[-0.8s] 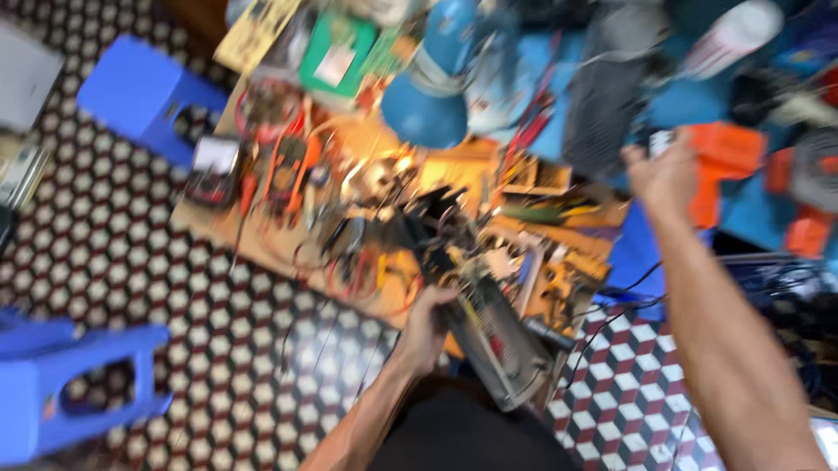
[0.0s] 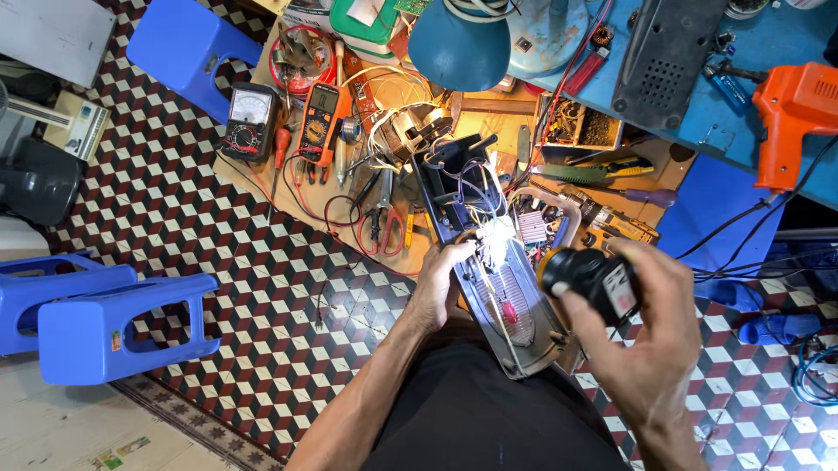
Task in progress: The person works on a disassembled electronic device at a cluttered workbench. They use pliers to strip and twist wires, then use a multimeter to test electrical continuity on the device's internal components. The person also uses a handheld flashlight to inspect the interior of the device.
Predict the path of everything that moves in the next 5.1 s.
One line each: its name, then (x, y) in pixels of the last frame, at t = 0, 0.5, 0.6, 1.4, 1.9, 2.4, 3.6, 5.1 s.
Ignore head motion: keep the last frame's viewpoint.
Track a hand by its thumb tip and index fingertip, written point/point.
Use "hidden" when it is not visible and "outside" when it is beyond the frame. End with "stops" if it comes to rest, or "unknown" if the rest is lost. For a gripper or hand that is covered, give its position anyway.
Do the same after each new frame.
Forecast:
opened dark device housing with wires: (488, 262) (493, 259) (491, 258) (488, 262) (488, 262) (484, 262) (473, 266) (459, 274)
black flashlight with yellow rim: (592, 284) (575, 300) (580, 298) (577, 301) (575, 300) (584, 292) (580, 279) (570, 237)
left hand: (466, 245)/(486, 238) (475, 246)/(492, 244) (474, 247)/(492, 244) (482, 268)/(488, 250) (479, 270)/(480, 245) (472, 265)/(477, 239) (464, 254)/(472, 248) (451, 256)/(447, 253)
right hand: (570, 297)/(621, 246) (547, 311)/(597, 265) (552, 307)/(603, 261) (548, 306)/(601, 261) (546, 308)/(598, 260) (553, 299)/(612, 261) (546, 286)/(609, 249) (546, 251)/(586, 207)

